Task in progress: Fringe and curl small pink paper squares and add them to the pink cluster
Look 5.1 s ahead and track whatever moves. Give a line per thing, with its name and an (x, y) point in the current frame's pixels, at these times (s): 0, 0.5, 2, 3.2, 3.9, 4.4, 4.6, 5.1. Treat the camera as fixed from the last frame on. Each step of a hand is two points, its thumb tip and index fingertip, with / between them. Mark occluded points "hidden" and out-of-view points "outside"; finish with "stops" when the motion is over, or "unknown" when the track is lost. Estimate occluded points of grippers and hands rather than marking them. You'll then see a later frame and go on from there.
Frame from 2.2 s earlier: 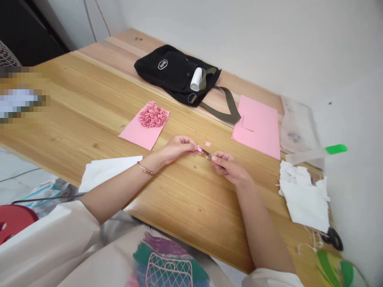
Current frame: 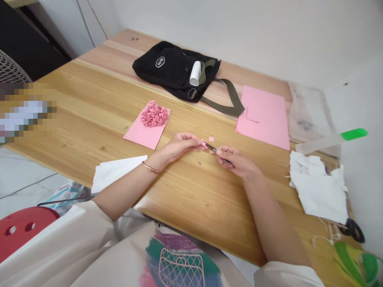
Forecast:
right hand: (215, 152)/(219, 158) (215, 153)/(216, 156) (216, 153)/(218, 157) (217, 151)/(211, 153) stops

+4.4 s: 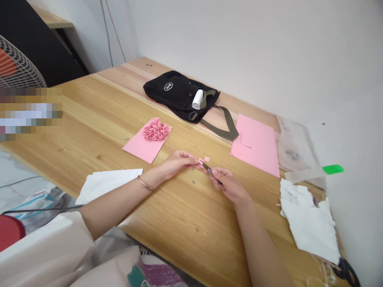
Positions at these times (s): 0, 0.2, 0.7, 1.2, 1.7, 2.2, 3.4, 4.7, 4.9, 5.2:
blue thread snips: (211, 173) (211, 173) (211, 174) (211, 174) (212, 174) (212, 173) (212, 173) (216, 173) (217, 172) (218, 168)
small fringed pink paper square: (200, 162) (200, 162) (200, 163) (200, 162) (200, 162) (201, 162) (201, 161) (211, 179) (211, 178) (208, 174)
left hand: (200, 161)/(200, 164) (200, 162)/(200, 164) (200, 163)/(200, 164) (200, 163)/(201, 164) (200, 163)/(201, 164) (201, 162)/(202, 164) (200, 160)/(200, 162) (203, 180)/(209, 181) (204, 178)/(209, 179) (210, 176)/(206, 180)
right hand: (212, 170)/(205, 174) (212, 170)/(205, 174) (211, 171)/(205, 174) (211, 171)/(205, 174) (211, 171)/(205, 174) (211, 171)/(205, 174) (213, 170)/(205, 175) (211, 174)/(211, 180) (210, 177)/(211, 179) (210, 172)/(210, 173)

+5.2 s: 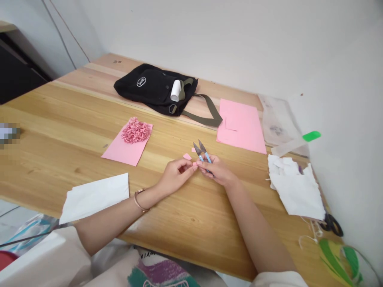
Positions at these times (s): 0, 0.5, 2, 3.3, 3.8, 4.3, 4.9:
blue thread snips: (204, 156) (201, 162) (198, 165) stops
small fringed pink paper square: (195, 164) (185, 155) stops
left hand: (197, 166)/(194, 171) (188, 156)/(189, 160) (191, 162)/(188, 168) stops
right hand: (196, 162)/(197, 163) (201, 153)/(192, 165) (198, 165)/(193, 169) stops

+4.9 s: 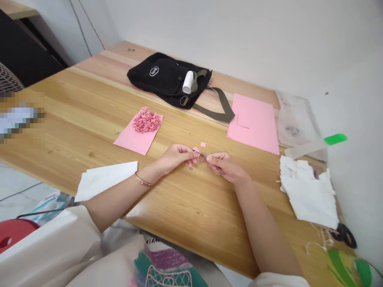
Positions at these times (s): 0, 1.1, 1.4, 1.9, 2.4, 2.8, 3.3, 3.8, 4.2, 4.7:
blue thread snips: (207, 159) (209, 158) (209, 159) (208, 159) (208, 159) (208, 159) (208, 159) (208, 159) (214, 156) (211, 160)
right hand: (206, 159)/(202, 162) (209, 157)/(204, 163) (208, 158)/(204, 164) (208, 158)/(203, 164) (207, 158)/(203, 164) (207, 158)/(203, 164) (206, 159)/(203, 165) (207, 157)/(203, 164) (213, 152)/(207, 160) (208, 157)/(204, 164)

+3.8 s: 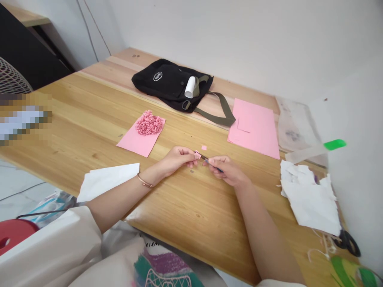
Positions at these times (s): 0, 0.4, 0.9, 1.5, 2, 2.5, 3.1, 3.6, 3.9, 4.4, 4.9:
blue thread snips: (209, 162) (215, 159) (212, 163) (210, 163) (210, 164) (209, 163) (209, 163) (209, 163) (214, 161) (228, 156) (226, 161)
small fringed pink paper square: (197, 155) (197, 153) (197, 154) (197, 155) (198, 155) (198, 155) (198, 154) (198, 154) (198, 154) (198, 152) (198, 145)
left hand: (201, 157)/(197, 163) (201, 155)/(200, 157) (200, 156)/(198, 159) (201, 159)/(197, 164) (201, 159)/(198, 164) (201, 159)/(198, 163) (200, 160)/(198, 164) (200, 159)/(198, 163) (200, 156)/(201, 158) (198, 153)/(200, 156) (192, 150)/(198, 151)
right hand: (208, 160)/(204, 167) (214, 155)/(208, 163) (209, 160)/(205, 167) (208, 161)/(204, 168) (208, 162)/(204, 168) (208, 162)/(204, 168) (208, 162)/(204, 168) (208, 161)/(205, 168) (212, 157)/(206, 163) (222, 155)/(225, 154) (210, 147)/(207, 150)

